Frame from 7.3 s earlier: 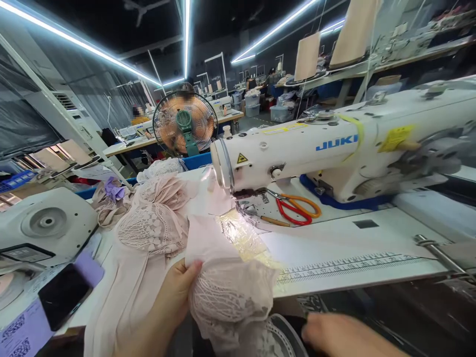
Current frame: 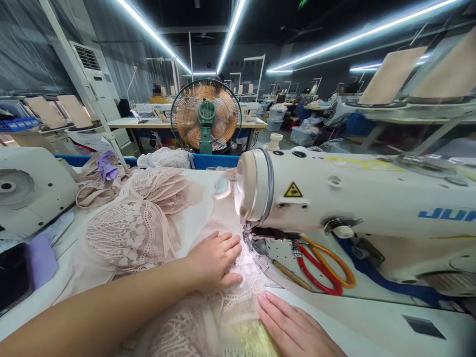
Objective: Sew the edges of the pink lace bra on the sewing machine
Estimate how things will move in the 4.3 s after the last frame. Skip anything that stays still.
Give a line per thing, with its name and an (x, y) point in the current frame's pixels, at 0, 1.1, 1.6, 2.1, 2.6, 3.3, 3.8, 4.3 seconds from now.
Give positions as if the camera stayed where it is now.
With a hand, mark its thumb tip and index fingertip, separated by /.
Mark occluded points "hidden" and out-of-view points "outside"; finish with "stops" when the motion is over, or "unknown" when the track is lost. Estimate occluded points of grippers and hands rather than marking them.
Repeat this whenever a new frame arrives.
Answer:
pink lace bra: (216, 297) (212, 278) (212, 261) (213, 258) (213, 273) (221, 282) (223, 276) (221, 264)
left hand: (242, 280)/(242, 247) (245, 273)/(247, 272) (235, 250)/(241, 251) (232, 236)/(234, 239) (235, 246)/(230, 245) (237, 246)/(231, 247) (235, 251)/(237, 240) (226, 249)/(231, 245)
right hand: (280, 338)/(258, 309) (250, 311)/(243, 279) (252, 303)/(244, 277) (263, 305)/(249, 281) (252, 337)/(237, 295) (259, 295)/(248, 299) (258, 285)/(249, 291) (265, 290)/(253, 285)

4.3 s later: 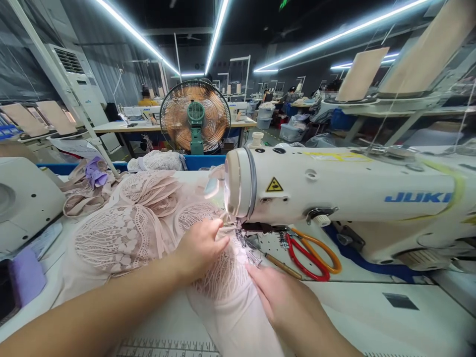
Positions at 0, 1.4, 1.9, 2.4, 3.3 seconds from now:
pink lace bra: (216, 263) (225, 244) (220, 233) (217, 222) (212, 209)
left hand: (220, 247)/(224, 243) (213, 238)/(217, 212) outside/(259, 315) (238, 316)/(249, 302) (226, 266)/(234, 264)
right hand: (258, 284)/(247, 280) (278, 305)/(244, 260) unknown

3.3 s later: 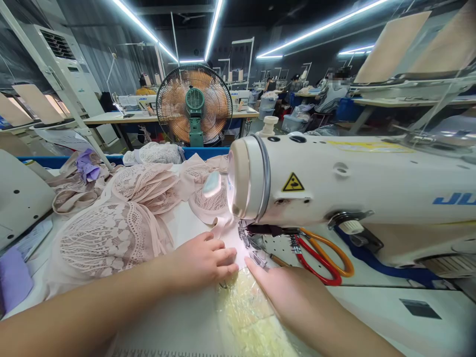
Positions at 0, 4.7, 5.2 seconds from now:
right hand: (285, 295)/(247, 260) outside outside

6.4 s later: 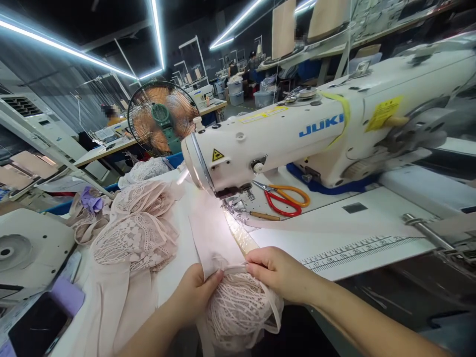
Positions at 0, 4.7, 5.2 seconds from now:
pink lace bra: (234, 293) (224, 264) (222, 258)
left hand: (227, 268)/(233, 277) (234, 235)/(227, 225) (233, 233)/(220, 232)

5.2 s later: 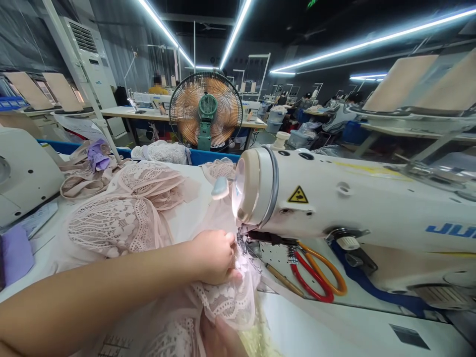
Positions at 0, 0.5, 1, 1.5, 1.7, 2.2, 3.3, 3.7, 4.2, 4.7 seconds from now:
pink lace bra: (208, 297) (200, 298) (203, 299) (200, 288) (197, 281) (196, 270) (201, 273) (209, 281) stops
left hand: (239, 279)/(221, 265) (219, 285)/(236, 278) (227, 320)/(236, 311) (235, 283)/(242, 283) (232, 273)/(243, 275) (226, 252)/(236, 252) (227, 246)/(227, 246) (220, 257)/(223, 257) (234, 248)/(231, 247) (235, 264)/(229, 262)

